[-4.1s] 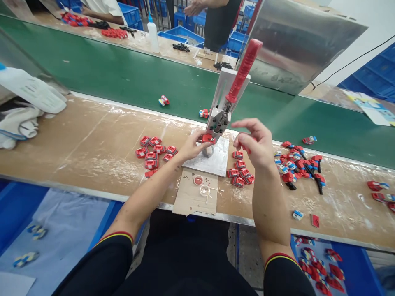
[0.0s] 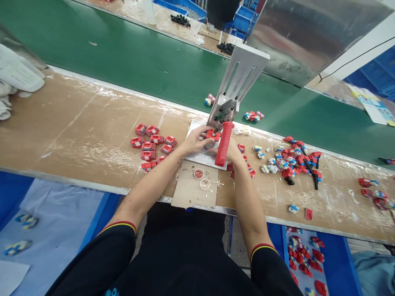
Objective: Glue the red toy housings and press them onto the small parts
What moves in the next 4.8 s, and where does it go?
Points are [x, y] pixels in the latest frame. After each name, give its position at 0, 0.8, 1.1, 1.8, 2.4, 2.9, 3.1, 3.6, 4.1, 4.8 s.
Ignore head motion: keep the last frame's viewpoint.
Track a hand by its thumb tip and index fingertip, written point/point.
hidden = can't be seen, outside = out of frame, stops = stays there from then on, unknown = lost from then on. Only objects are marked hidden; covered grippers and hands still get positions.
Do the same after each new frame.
red press lever handle: [224, 143] [222, 145] [220, 146] [216, 138] stops
red toy housing: hidden hidden hidden [204, 222] [176, 198] [176, 200] [179, 199] stops
thin wooden glue stick: [216, 183] [216, 183] [216, 183] [216, 183] [210, 185] [210, 186] [217, 188] [194, 209] [221, 196] [221, 192]
left hand: [215, 140]/[215, 131] [216, 141]/[215, 132] [214, 142]/[215, 132] [183, 212]/[193, 189] [170, 194]/[179, 191] [182, 206]/[178, 195] [188, 207]/[183, 195] [193, 211]/[188, 198] [189, 210]/[177, 197] [195, 211]/[190, 196]

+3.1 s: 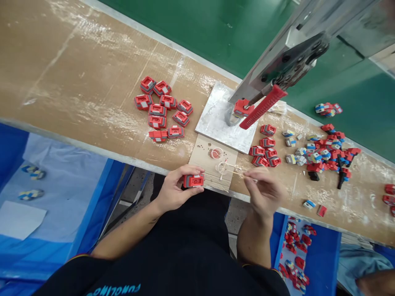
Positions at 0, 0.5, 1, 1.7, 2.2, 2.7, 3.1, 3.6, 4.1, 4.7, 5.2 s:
red toy housing: [194, 180] [198, 185] [194, 182] [194, 183] [199, 189] [197, 186] [199, 185] [199, 187] [197, 185] [200, 186] [200, 187]
thin wooden glue stick: [236, 172] [210, 193] [242, 182] [242, 178] [215, 189] [229, 169] [229, 183] [208, 193] [226, 168] [214, 193] [212, 193]
left hand: [204, 190]/[199, 175] [210, 195]/[205, 180] [204, 193]/[191, 177] [212, 196]/[206, 178] [207, 192]/[213, 184] [206, 190]/[211, 179] [209, 190]/[214, 176] [210, 193]/[216, 179] [206, 188]/[212, 175] [205, 190]/[214, 174] [204, 191]/[214, 174]
right hand: [240, 175]/[242, 178] [216, 193]/[220, 197] [242, 182]/[249, 186] [249, 179]/[253, 183] [222, 189]/[224, 196] [231, 170]/[231, 174] [235, 182]/[238, 188] [215, 196]/[217, 200] [228, 167]/[226, 171] [220, 194]/[224, 201] [219, 194]/[223, 201]

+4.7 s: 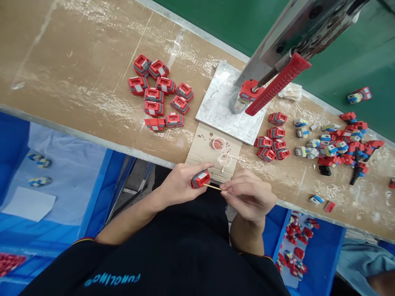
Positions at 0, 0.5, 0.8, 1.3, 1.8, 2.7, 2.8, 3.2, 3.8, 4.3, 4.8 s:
red toy housing: [200, 178] [200, 180] [199, 180] [184, 170] [184, 169] [219, 182] [222, 181] [215, 182] [213, 177] [215, 211] [197, 143]
small white, blue and yellow part: hidden hidden hidden hidden hidden [278, 198] [269, 198] [238, 189] [225, 188] [217, 229] [194, 157]
thin wooden glue stick: [213, 187] [211, 187] [217, 183] [232, 157] stops
left hand: [205, 183]/[215, 166] [204, 184]/[215, 167] [205, 181]/[214, 168] [197, 181]/[189, 165] [192, 178]/[186, 162] [224, 195]/[223, 172] [223, 197]/[227, 174] [213, 199]/[227, 176] [217, 193]/[230, 181] [216, 237]/[228, 204] [195, 170]/[207, 136]
right hand: [220, 189]/[224, 196] [219, 188]/[222, 196] [224, 185]/[229, 192] [241, 165]/[242, 159] [269, 143]/[269, 133] [277, 215]/[276, 188] [264, 211]/[268, 192] [232, 195]/[240, 185] [216, 193]/[225, 181] [215, 248]/[221, 195] [260, 160]/[268, 132]

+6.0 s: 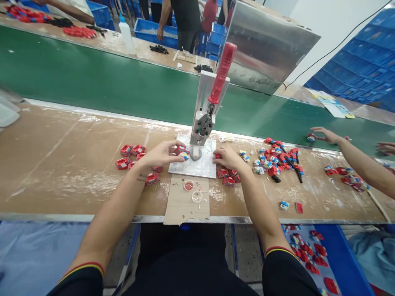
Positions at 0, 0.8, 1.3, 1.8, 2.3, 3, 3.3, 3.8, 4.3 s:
red press lever handle: [222, 73] [222, 73] [220, 76] [201, 155] [200, 154] [203, 153] [202, 154] [201, 155] [201, 149]
assembled red toy piece: [218, 156] [227, 126] [226, 127] [223, 129] stops
red toy housing: [178, 150] [148, 173] [191, 145] [197, 148] stops
small white, blue and yellow part: [184, 155] [149, 180] [192, 151] hidden hidden hidden hidden hidden hidden
left hand: [185, 160]/[187, 149] [147, 178]/[142, 168] [195, 153]/[190, 144] [197, 155]/[195, 150] [197, 154]/[197, 151] [196, 152]/[198, 150] [197, 152]/[197, 150] [199, 153]/[197, 147] [198, 153]/[198, 146]
right hand: [213, 162]/[212, 156] [225, 112]/[227, 114] [212, 93]/[215, 67] [206, 154]/[203, 150] [197, 167]/[208, 172] [200, 165]/[211, 172] [197, 168]/[209, 173] [198, 166]/[207, 172] [192, 158]/[206, 169]

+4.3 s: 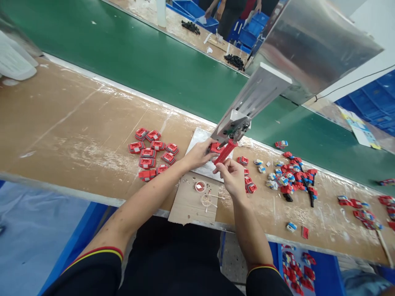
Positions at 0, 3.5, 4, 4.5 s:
handful of red toy housings: [244, 166] [247, 186] [242, 180] [206, 202]
handful of red toy housings: [249, 185] [255, 206] [256, 202] [283, 219]
left hand: [217, 154]/[219, 146] [240, 191]/[248, 189] [237, 181]/[237, 184] [175, 206]/[199, 206]
right hand: [217, 163]/[226, 176] [244, 207]/[253, 195] [247, 202]/[256, 195] [278, 217]/[274, 201]

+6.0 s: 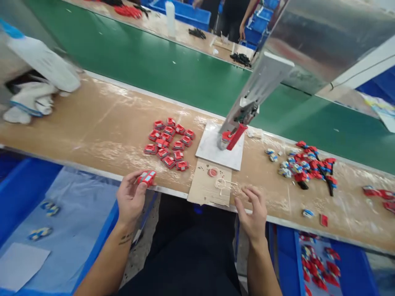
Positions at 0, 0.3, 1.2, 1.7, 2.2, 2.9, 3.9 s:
thin wooden glue stick: [230, 183] [227, 183] [220, 181] [232, 186] [228, 197] [220, 201] [230, 193]
red toy housing: [146, 178] [197, 185] [199, 188] [200, 190] [198, 196] [206, 197] [205, 198]
left hand: [148, 179]/[146, 172] [194, 177]/[201, 178] [206, 199]/[219, 188] [210, 201]/[202, 182] [207, 202]/[202, 187] [203, 185]/[207, 194] [201, 187]/[205, 195]
right hand: [233, 199]/[234, 191] [228, 191]/[226, 188] [222, 180]/[220, 182] [241, 185]/[244, 187] [237, 194]/[241, 197] [229, 200]/[228, 198] [233, 191]/[232, 189]

